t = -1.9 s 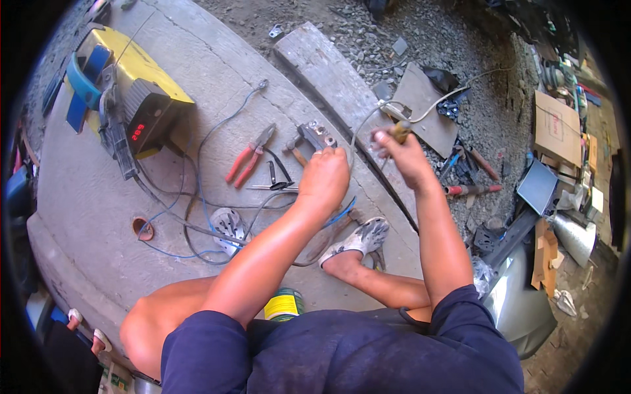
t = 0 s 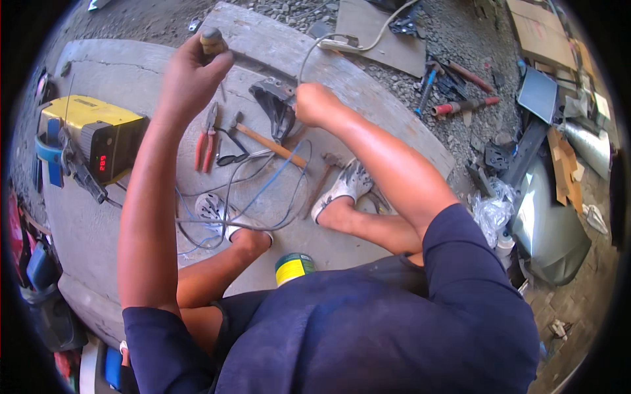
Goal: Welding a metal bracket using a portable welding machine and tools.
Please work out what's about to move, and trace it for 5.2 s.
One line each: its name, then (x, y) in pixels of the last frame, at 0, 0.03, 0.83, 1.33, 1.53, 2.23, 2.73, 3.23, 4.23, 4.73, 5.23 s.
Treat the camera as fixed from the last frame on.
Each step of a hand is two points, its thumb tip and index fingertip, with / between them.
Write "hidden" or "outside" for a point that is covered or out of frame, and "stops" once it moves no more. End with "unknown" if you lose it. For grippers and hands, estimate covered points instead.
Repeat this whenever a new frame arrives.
yellow-handled screwdriver: (213, 51) (216, 53) (202, 142) (196, 85) (205, 79) (325, 102) (323, 105) (326, 106) (349, 105) (356, 102) (349, 91)
dark metal bracket: (276, 102) (282, 104) (334, 151) (337, 157) stops
ball-peen hammer with light wooden handle: (268, 144) (268, 144) (268, 144) (268, 144) (271, 145) (437, 122) (422, 148) (421, 146) (426, 122) (432, 115) (421, 120)
left hand: (229, 58)/(228, 52) (228, 62)/(228, 55) (213, 154)/(208, 131) (222, 77)/(216, 71) (230, 80)/(222, 71) (340, 108)/(334, 102) (335, 111)/(330, 104) (338, 113)/(333, 106) (349, 122)/(356, 115) (354, 117)/(361, 111) (351, 110)/(358, 101)
right hand: (301, 111)/(303, 105) (304, 112)/(305, 108) (352, 170)/(350, 160) (296, 114)/(302, 108) (258, 143)/(264, 130) (425, 115)/(421, 111) (416, 150)/(409, 140) (414, 149)/(406, 136) (416, 135)/(422, 106) (421, 130)/(422, 112) (419, 131)/(418, 107)

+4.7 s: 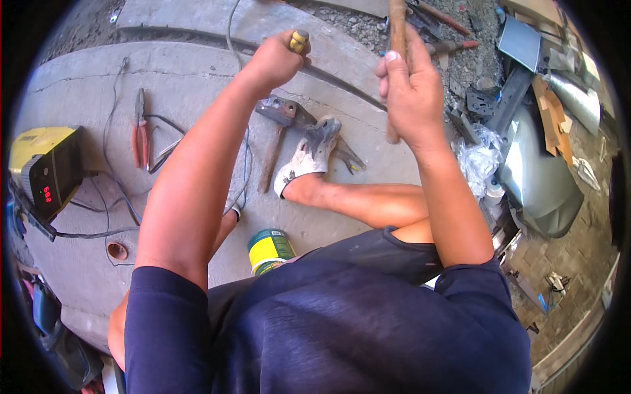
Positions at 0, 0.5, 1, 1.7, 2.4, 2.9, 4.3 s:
yellow-handled screwdriver: (297, 44) (281, 32) (276, 49) (294, 44) (290, 42) (269, 51) (262, 51)
ball-peen hammer with light wooden handle: (396, 47) (382, 52) (370, 59) (389, 50) (393, 40) (392, 22) (332, 50)
left hand: (297, 63)/(305, 54) (288, 53)/(294, 41) (285, 67)/(290, 57) (302, 61)/(304, 53) (298, 58)/(300, 50) (283, 64)/(286, 56) (276, 64)/(278, 55)
right hand: (381, 63)/(382, 41) (378, 62)/(373, 34) (364, 65)/(359, 33) (367, 65)/(369, 37) (366, 60)/(364, 33) (387, 26)/(379, 2) (335, 65)/(325, 43)

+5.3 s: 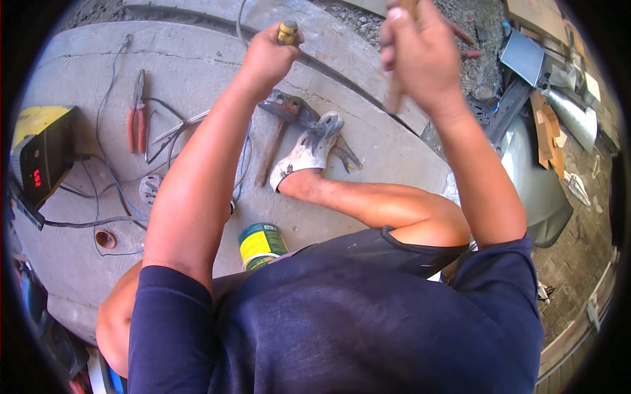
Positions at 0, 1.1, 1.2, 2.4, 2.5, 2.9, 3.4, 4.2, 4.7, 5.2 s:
yellow-handled screwdriver: (286, 35) (272, 36) (273, 35) (148, 47) (150, 47) (153, 50) (146, 53) hidden (42, 265) (58, 252)
dark metal bracket: (291, 108) (291, 108) (291, 108) (292, 97) (294, 94) (295, 94) (296, 94) (288, 101) (242, 14) (172, 13)
ball-peen hammer with light wooden handle: (402, 20) (360, 11) (391, 13) (336, 85) (340, 84) (343, 85) (348, 85) (319, 84) (231, 0) (127, 37)
left hand: (301, 50)/(304, 42) (287, 50)/(287, 39) (286, 49)/(286, 39) (149, 24)/(145, 8) (147, 23)/(143, 7) (148, 27)/(146, 12) (140, 29)/(139, 16) unknown
right hand: (375, 36)/(376, 40) (356, 16)/(362, 33) (356, 9)/(360, 25) (322, 101)/(338, 94) (324, 98)/(340, 91) (328, 99)/(340, 90) (332, 97)/(342, 88) (310, 108)/(327, 95) outside (150, 10)/(142, 21)

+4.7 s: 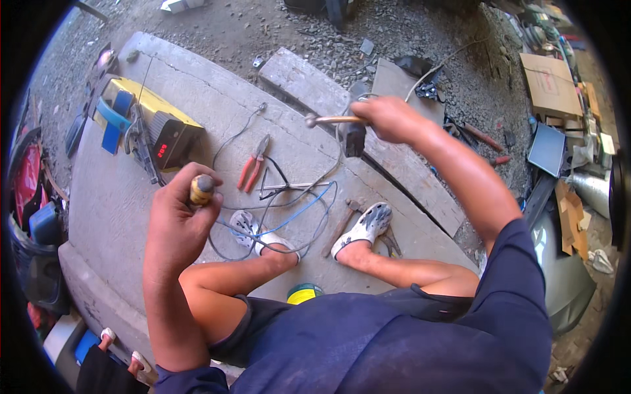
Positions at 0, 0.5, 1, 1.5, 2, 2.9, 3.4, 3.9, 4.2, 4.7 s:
yellow-handled screwdriver: (201, 191) (206, 201) (201, 210) (201, 215) (241, 181) (246, 68) (248, 74) (246, 76) stops
dark metal bracket: (355, 130) (307, 107) (289, 97) (285, 96) (294, 100) (281, 90) (282, 93) (284, 95) stops
ball-peen hammer with light wooden handle: (350, 119) (274, 107) (260, 90) (262, 73) (292, 67) (328, 109) (297, 87) (317, 67) (303, 86) (330, 95)
left hand: (215, 195)/(212, 186) (216, 204)/(214, 191) (214, 209)/(212, 193) (215, 215)/(212, 198) (259, 176)/(251, 164) (261, 66)/(255, 73) (266, 68)/(262, 75) (263, 70)/(260, 75) (264, 72)/(262, 76) (263, 75)/(260, 79)
right hand: (372, 122)/(363, 118) (294, 98)/(285, 101) (280, 84)/(274, 87) (275, 79)/(267, 78) (300, 78)/(298, 74) (330, 125)/(334, 111) (309, 106)/(310, 93) (316, 88)/(321, 87) (310, 100)/(318, 99) (327, 114)/(334, 113)

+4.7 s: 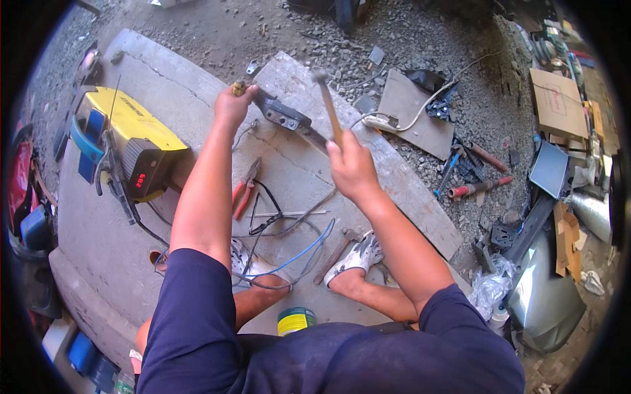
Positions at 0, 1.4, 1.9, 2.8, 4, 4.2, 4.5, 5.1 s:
yellow-handled screwdriver: (238, 92) (247, 145) (243, 147) (250, 208) stops
dark metal bracket: (281, 113) (292, 120) stops
ball-peen hammer with light wooden handle: (333, 120) (361, 207) (364, 209) (358, 232) (369, 256) stops
welding electrode holder: (117, 183) (117, 183) (117, 183) (107, 172) (404, 263) (407, 248) (386, 231) (377, 217)
black sunglasses: (265, 217) (265, 217) (265, 217) (265, 217) (265, 217) (265, 217) (275, 213) (267, 236)
left hand: (256, 87)/(253, 90) (252, 144)/(247, 140) (250, 143)/(245, 134) (154, 178)/(124, 172) (309, 272)/(301, 259) (265, 225)/(251, 214) (266, 223)/(255, 219) (261, 243)/(251, 232)
right hand: (329, 144)/(336, 141) (358, 223)/(366, 216) (358, 227)/(368, 216) (368, 255)/(377, 239) (375, 264)/(393, 235) (388, 255)/(414, 224) (380, 243)/(405, 207) (371, 233)/(391, 198)

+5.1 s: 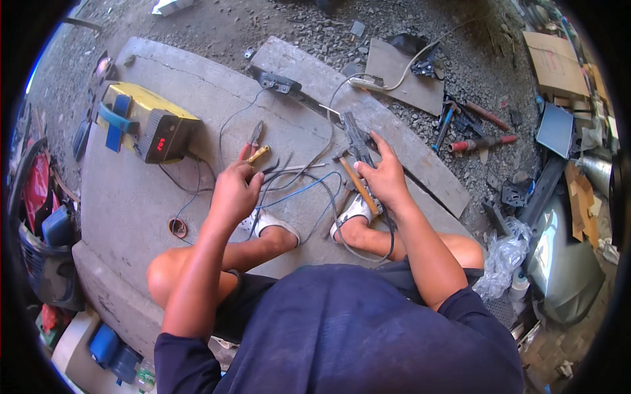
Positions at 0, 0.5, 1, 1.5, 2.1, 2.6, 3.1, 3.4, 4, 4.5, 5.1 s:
welding electrode holder: (359, 148) (360, 149) (354, 151) (367, 148) (351, 147) (337, 128) (334, 116) (321, 114) (314, 112) stops
black sunglasses: (264, 175) (274, 262) (262, 305) (358, 331) (507, 339) hidden hidden hidden hidden hidden hidden
left hand: (260, 180)/(251, 174) (267, 198)/(283, 201) (311, 254)/(327, 283) (484, 296)/(449, 328) outside outside (130, 359)/(110, 363) (167, 217)/(156, 177) (216, 190)/(219, 170) (221, 189)/(224, 170) (222, 189)/(226, 166)
right hand: (357, 165)/(373, 135) (357, 168)/(371, 139) (352, 171)/(365, 140) (362, 167)/(376, 139) (351, 171)/(366, 141) (339, 149)/(347, 122) (337, 129)/(342, 103) (325, 131)/(329, 106) (319, 128)/(321, 103) stops

